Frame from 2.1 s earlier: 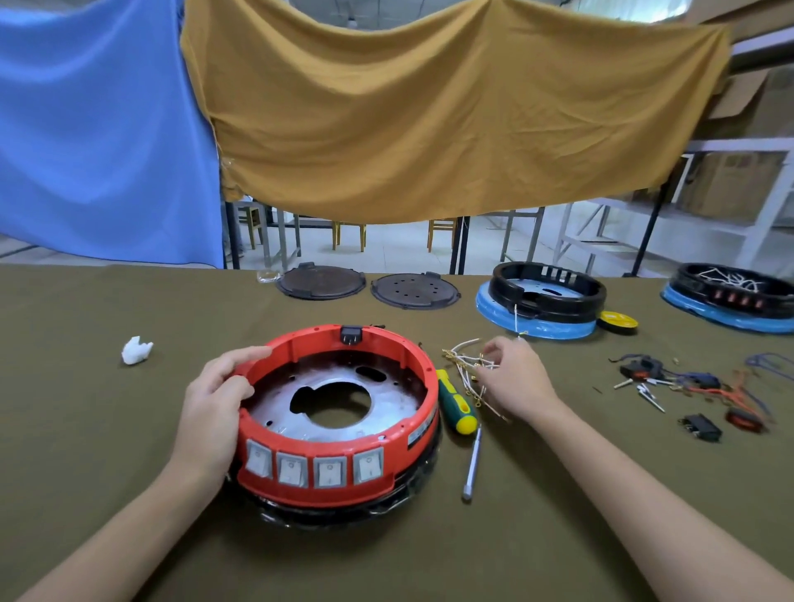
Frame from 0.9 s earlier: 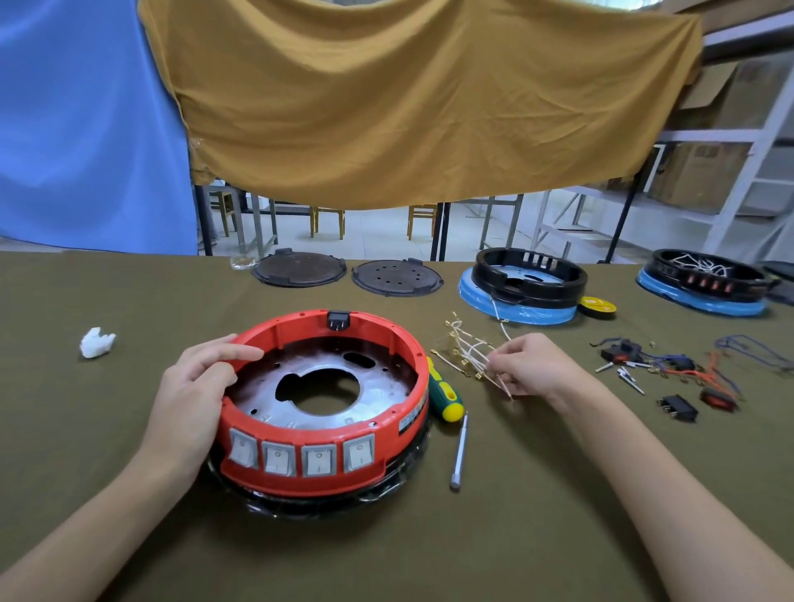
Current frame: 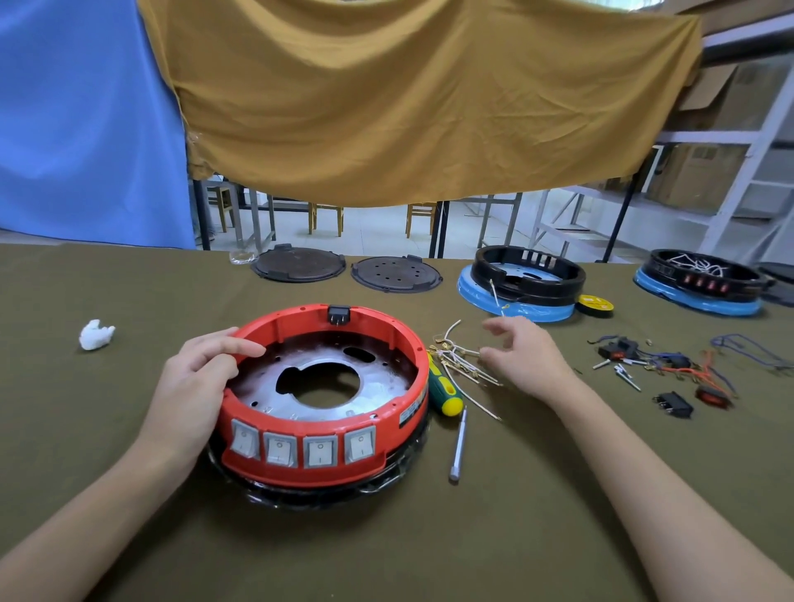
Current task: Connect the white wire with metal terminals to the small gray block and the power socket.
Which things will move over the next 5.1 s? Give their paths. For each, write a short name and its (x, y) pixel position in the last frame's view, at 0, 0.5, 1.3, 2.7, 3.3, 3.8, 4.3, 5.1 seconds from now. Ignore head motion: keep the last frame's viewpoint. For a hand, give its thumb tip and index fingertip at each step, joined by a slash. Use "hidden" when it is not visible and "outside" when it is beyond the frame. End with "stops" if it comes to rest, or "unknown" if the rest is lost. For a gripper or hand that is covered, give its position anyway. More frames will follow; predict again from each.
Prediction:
red round appliance housing with switches: (323, 398) (323, 398) (298, 421) (295, 424) (290, 423) (286, 469) stops
white wire with brass terminals: (486, 345) (473, 307) (337, 306) (289, 363) (328, 324) (303, 342) (286, 371) (293, 455)
left hand: (224, 368)/(263, 351) (226, 367)/(263, 349) (235, 339)/(259, 342) (226, 318)/(237, 310) (192, 372)/(199, 321) (231, 302)/(261, 339) (230, 347)/(231, 362) (343, 328)/(334, 314)
right hand: (480, 348)/(481, 333) (486, 319)/(484, 319) (340, 323)/(327, 314) (310, 347)/(306, 346) (343, 324)/(342, 318) (316, 340)/(321, 334) (351, 283)/(346, 302) (316, 346)/(335, 349)

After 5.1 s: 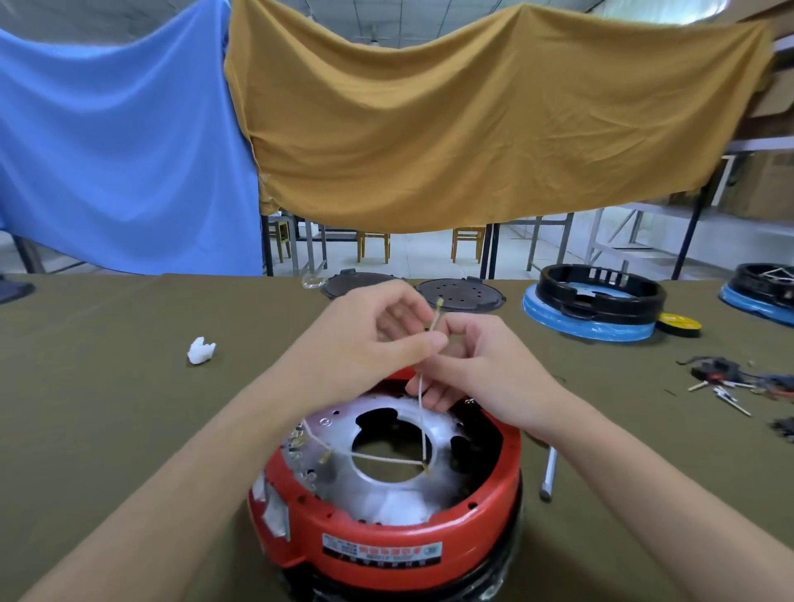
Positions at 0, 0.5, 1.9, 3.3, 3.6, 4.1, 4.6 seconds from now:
white wire with brass terminals: (397, 460) (407, 443) (361, 422) (363, 457) (363, 457) (363, 458) (374, 468)
left hand: (443, 339)/(433, 326) (427, 327)/(430, 329) (426, 355)/(423, 363) (451, 399)/(446, 409) stops
right hand: (412, 358)/(428, 361) (426, 344)/(428, 350) (483, 319)/(469, 321) (459, 359)/(451, 350) (458, 359)/(450, 350) (458, 358)/(450, 350) (457, 367)/(449, 352)

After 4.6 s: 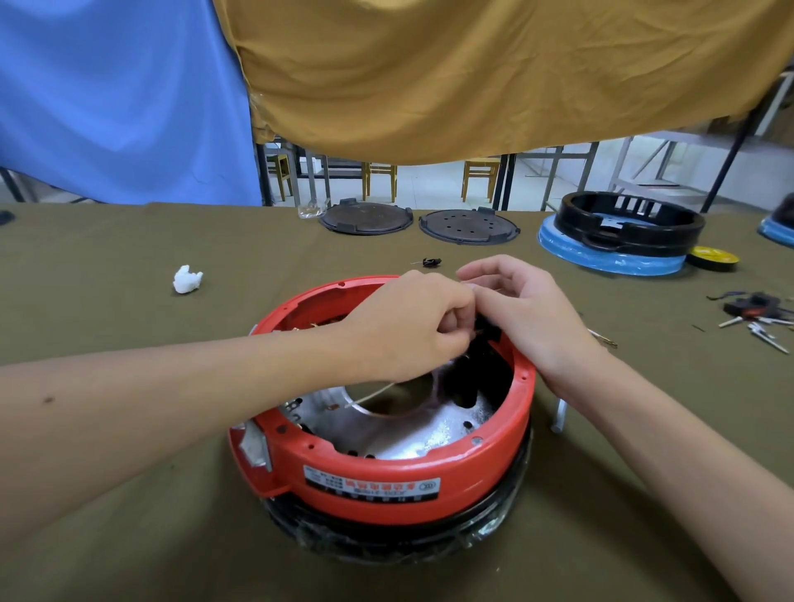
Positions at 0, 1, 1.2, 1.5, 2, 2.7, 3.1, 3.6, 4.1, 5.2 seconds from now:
red round appliance housing with switches: (385, 412) (379, 414) (377, 412) (377, 414) (379, 412) (409, 423) (411, 428) (408, 405) (422, 402) (423, 399)
white wire with brass terminals: (365, 398) (365, 400) (367, 402) (373, 393) (375, 413) (366, 415) (366, 415) (366, 415) (370, 362) (339, 332)
left hand: (459, 329)/(457, 341) (457, 348)/(446, 341) (468, 335)/(462, 339) (451, 342)/(462, 347) (454, 336)/(459, 345) (319, 307)/(301, 343) (381, 268)/(381, 268) (358, 288)/(367, 283) (344, 301)/(361, 279) (373, 292)/(372, 294)
right hand: (465, 294)/(457, 278) (460, 289)/(454, 277) (460, 289)/(455, 277) (459, 289)/(454, 276) (462, 285)/(455, 270) (482, 308)/(476, 292) (466, 316)/(475, 307) (484, 311)/(484, 293) (430, 309)/(443, 314) (383, 302)/(373, 274)

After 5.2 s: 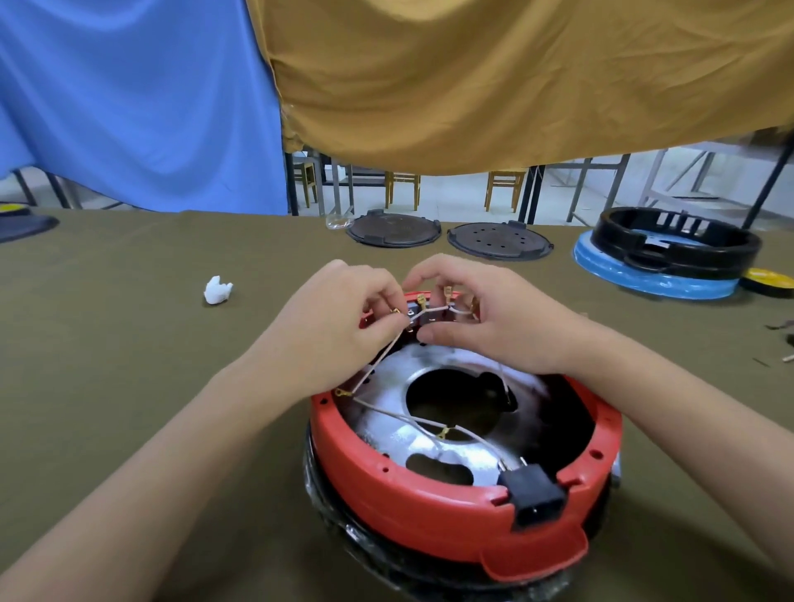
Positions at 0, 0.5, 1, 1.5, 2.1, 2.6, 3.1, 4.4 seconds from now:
white wire with brass terminals: (378, 366) (381, 365) (375, 356) (365, 354) (369, 377) (366, 378) (359, 375) (383, 398)
left hand: (408, 315)/(407, 317) (403, 317)/(408, 326) (375, 324)/(391, 295) (378, 324)/(388, 305) (382, 319)/(391, 305) (379, 318)/(394, 300) (363, 319)/(391, 310) (419, 349)/(399, 300)
right hand: (417, 326)/(408, 296) (416, 324)/(403, 319) (409, 318)/(410, 312) (412, 323)/(402, 311) (416, 350)/(409, 342) (419, 349)/(418, 344) (405, 341)/(404, 341) (410, 342)/(422, 342)

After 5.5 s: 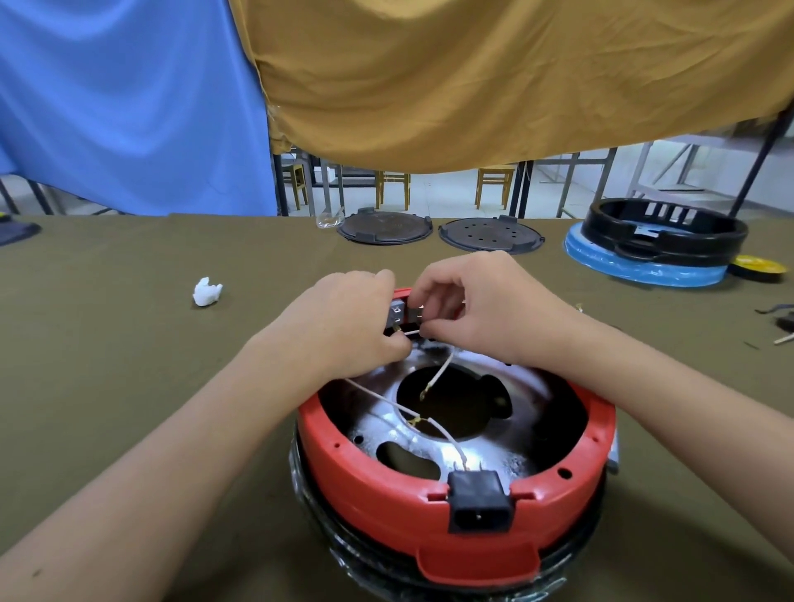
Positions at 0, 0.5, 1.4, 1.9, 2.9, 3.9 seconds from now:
left hand: (408, 327)/(384, 306) (408, 325)/(384, 307) (408, 333)/(418, 330) (400, 330)/(409, 306) (408, 334)/(414, 339) (406, 336)/(412, 339)
right hand: (431, 328)/(411, 316) (432, 330)/(416, 310) (432, 340)/(456, 339) (426, 343)/(457, 353) (428, 330)/(419, 338) (428, 329)/(418, 334)

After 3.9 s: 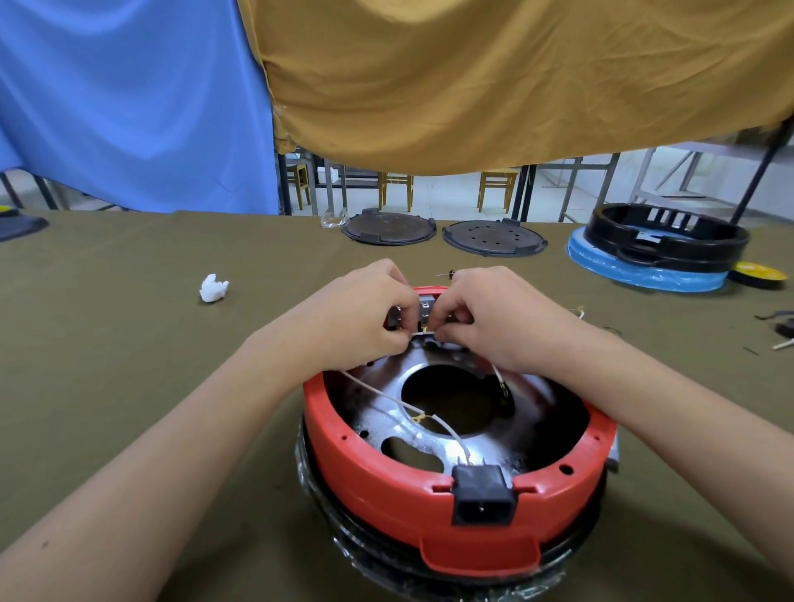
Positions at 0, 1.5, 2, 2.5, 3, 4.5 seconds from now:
left hand: (411, 335)/(417, 338) (432, 329)/(417, 295) (427, 333)/(435, 324) (436, 334)/(438, 331) stops
right hand: (432, 328)/(422, 333) (429, 324)/(442, 289) (446, 338)/(459, 323) (443, 343)/(453, 345) (442, 338)/(451, 329) (446, 337)/(444, 335)

